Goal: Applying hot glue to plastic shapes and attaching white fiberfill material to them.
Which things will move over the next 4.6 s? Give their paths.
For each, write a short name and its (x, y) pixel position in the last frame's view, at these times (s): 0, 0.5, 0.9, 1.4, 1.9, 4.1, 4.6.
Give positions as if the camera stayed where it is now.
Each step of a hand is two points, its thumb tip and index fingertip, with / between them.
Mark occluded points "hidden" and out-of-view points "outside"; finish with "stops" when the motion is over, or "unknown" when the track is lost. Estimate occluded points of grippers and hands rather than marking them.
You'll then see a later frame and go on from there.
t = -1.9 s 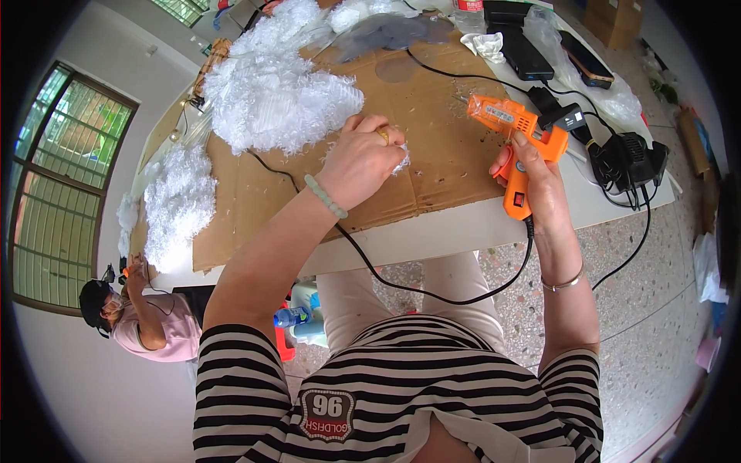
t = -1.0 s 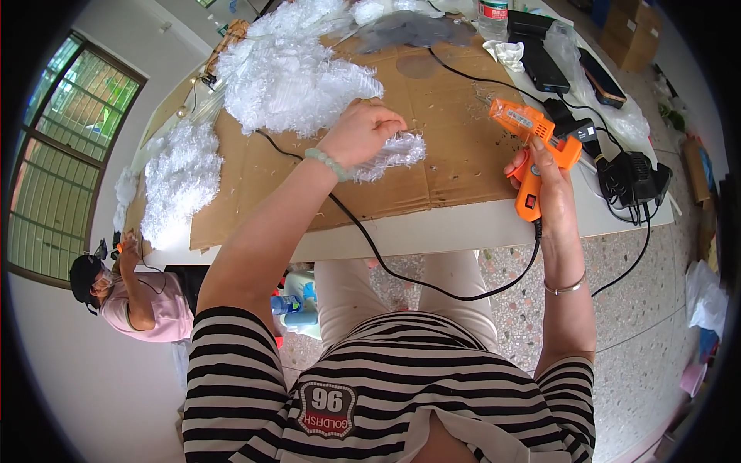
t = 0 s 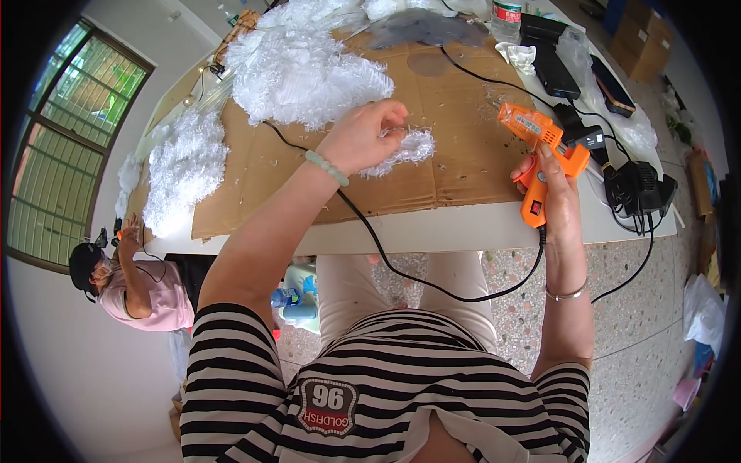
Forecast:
orange hot glue gun: (543, 144) (543, 145) (545, 146) (554, 148) (558, 145) (484, 98) (516, 80)
white fluffy fabric piece: (398, 150) (398, 150) (387, 151) (388, 151) (360, 142) hidden hidden
white ribbed fluffy fabric piece: hidden hidden hidden hidden hidden (282, 88) (324, 72)
left hand: (402, 139)/(405, 119) (394, 113)/(396, 114) (380, 139)/(371, 122) (393, 142)/(379, 127) (360, 122)/(359, 120) (264, 84)/(270, 76) (333, 40)/(328, 40)
right hand: (547, 144)/(528, 148) (548, 144)/(529, 148) (550, 143)/(532, 146) (561, 143)/(543, 142) (563, 146)/(546, 142) (493, 87)/(479, 110) (522, 72)/(505, 90)

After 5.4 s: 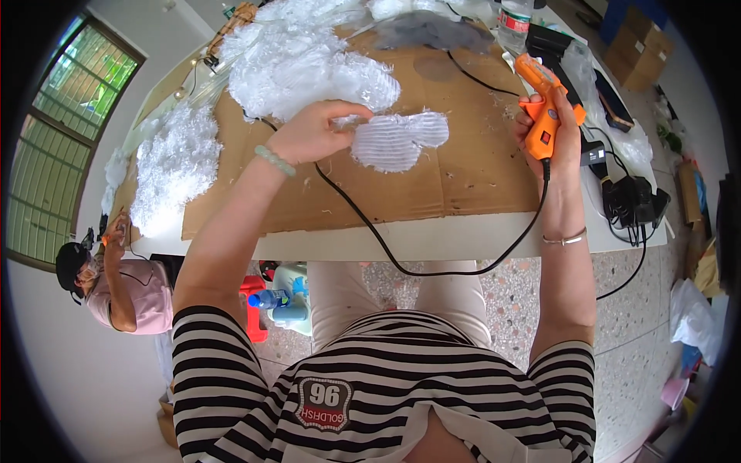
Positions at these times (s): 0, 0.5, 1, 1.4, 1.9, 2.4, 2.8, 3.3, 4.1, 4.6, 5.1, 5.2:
orange hot glue gun: (549, 97) (546, 100) (546, 100) (508, 107) (484, 115) (501, 112) (520, 99) (528, 102) (525, 103) stops
white ribbed fluffy fabric piece: (397, 139) (407, 135) (412, 150) (414, 146) (404, 160) stops
left hand: (354, 141)/(373, 125) (423, 159)/(423, 147) (397, 128)/(395, 121) (384, 141)/(372, 133) (359, 156)/(352, 128) (354, 147)/(354, 133) (311, 90)/(321, 91) (311, 103)/(315, 98) (310, 110)/(314, 95) (307, 103)/(307, 98) (276, 94)/(293, 95) (280, 93)/(280, 86)
right hand: (557, 89)/(537, 98) (558, 97)/(538, 108) (555, 93)/(536, 105) (513, 98)/(495, 117) (489, 103)/(473, 122) (511, 104)/(491, 123) (534, 95)/(515, 109) (545, 97)/(523, 109) (539, 98)/(519, 111) stops

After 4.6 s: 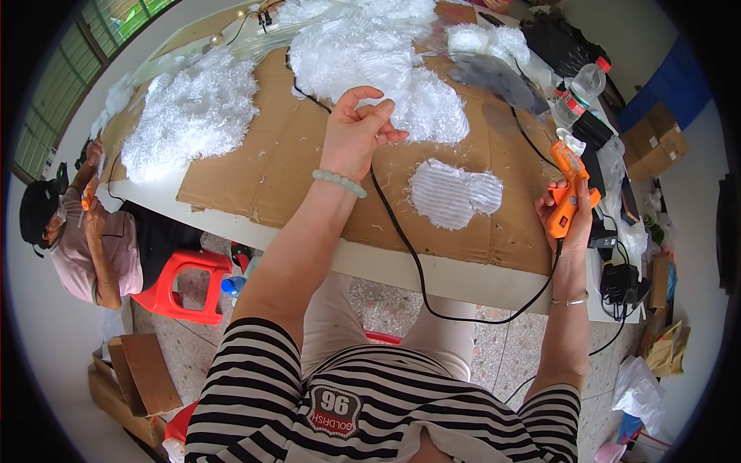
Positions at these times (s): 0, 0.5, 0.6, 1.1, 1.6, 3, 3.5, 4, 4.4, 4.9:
orange hot glue gun: (571, 179) (570, 176) (570, 176) (576, 181) (568, 183) (584, 180) (582, 179) (584, 145) (569, 148) (566, 145)
clear plastic shape: hidden hidden hidden hidden (494, 126) (549, 164) (531, 165) (523, 123) (512, 126) (509, 125)
left hand: (387, 102)/(387, 97) (365, 80)/(373, 87) (376, 82)/(370, 72) (466, 131)/(478, 98) (505, 130)/(501, 105) (543, 163)/(540, 155) (505, 105)/(506, 112) (405, 95)/(419, 67) (459, 188)/(478, 183) (457, 209)/(470, 197)
right hand: (585, 179)/(564, 184) (583, 177)/(562, 184) (584, 178)/(562, 183) (583, 179)/(566, 180) (574, 177)/(556, 175) (572, 172)/(569, 167) (554, 179)/(562, 172) (560, 143)/(566, 141) (547, 141)/(554, 139) (546, 138)/(550, 136)

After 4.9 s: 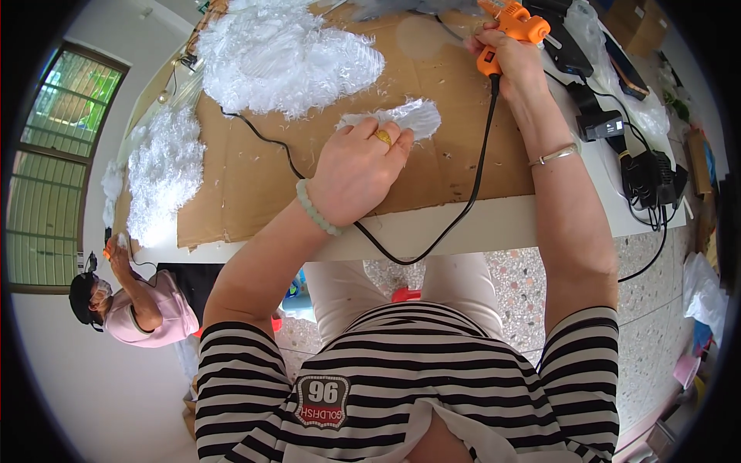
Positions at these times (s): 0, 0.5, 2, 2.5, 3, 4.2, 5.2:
orange hot glue gun: (509, 28) (494, 22) (494, 10) (491, 12) (499, 16) (494, 9) (514, 16)
clear plastic shape: (431, 37) (413, 41) (448, 39) (432, 57) (432, 46) (421, 25) (437, 26)
clear plastic shape: hidden hidden hidden hidden (413, 72) (405, 53) (415, 40)
left hand: (394, 154)/(403, 135) (379, 67)/(371, 50) (439, 32)/(443, 25) (446, 42)/(442, 23) (384, 52)/(391, 46) (375, 35)/(374, 25) (395, 43)/(388, 29)
right hand: (481, 30)/(486, 26) (466, 29)/(471, 25) (470, 16)/(470, 14) (462, 22)/(465, 18) (468, 29)/(474, 23) (470, 13)/(471, 13) (483, 16)/(485, 13)

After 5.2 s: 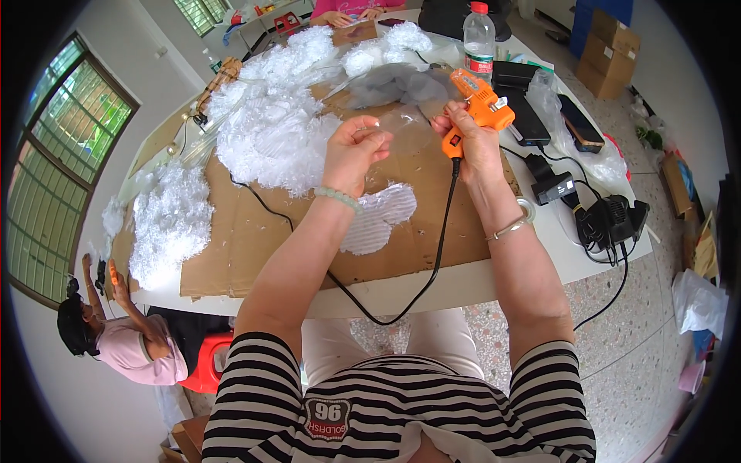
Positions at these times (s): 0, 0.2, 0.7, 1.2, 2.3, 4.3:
orange hot glue gun: (477, 104) (486, 109) (483, 107) (429, 113) (428, 117) (438, 152)
clear plastic shape: (415, 119) (424, 125) (437, 114) (373, 154) (369, 221) (370, 219)
clear plastic shape: (396, 134) (363, 116) (395, 124) hidden hidden hidden
left hand: (380, 135)/(375, 122) (347, 122)/(342, 108) (351, 74)/(359, 80) (344, 136)/(369, 143) (341, 221)/(332, 213) (347, 194)/(354, 195)
right hand: (452, 108)/(454, 104) (458, 107)/(462, 106) (458, 109)/(463, 107) (406, 134)/(410, 124) (411, 133)/(412, 130) (419, 169)/(419, 164)

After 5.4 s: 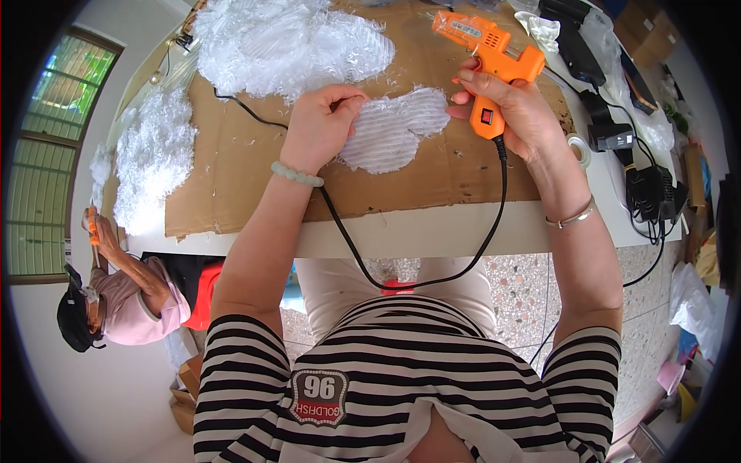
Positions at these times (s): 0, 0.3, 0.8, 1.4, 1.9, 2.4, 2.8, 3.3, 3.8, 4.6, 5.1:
orange hot glue gun: (491, 57) (492, 56) (473, 62) (477, 57) (472, 60) (471, 61) (470, 62) (494, 54) (444, 114) (483, 66) (475, 74)
left hand: (358, 100)/(365, 101) (358, 102)/(364, 103) (360, 102)/(364, 103) (353, 110)/(358, 103) (347, 103)/(349, 100) (320, 121)/(325, 110) (361, 157)/(361, 142) (374, 158)/(363, 147) (383, 191)/(373, 166) (374, 182)/(367, 153) (374, 182)/(365, 152)

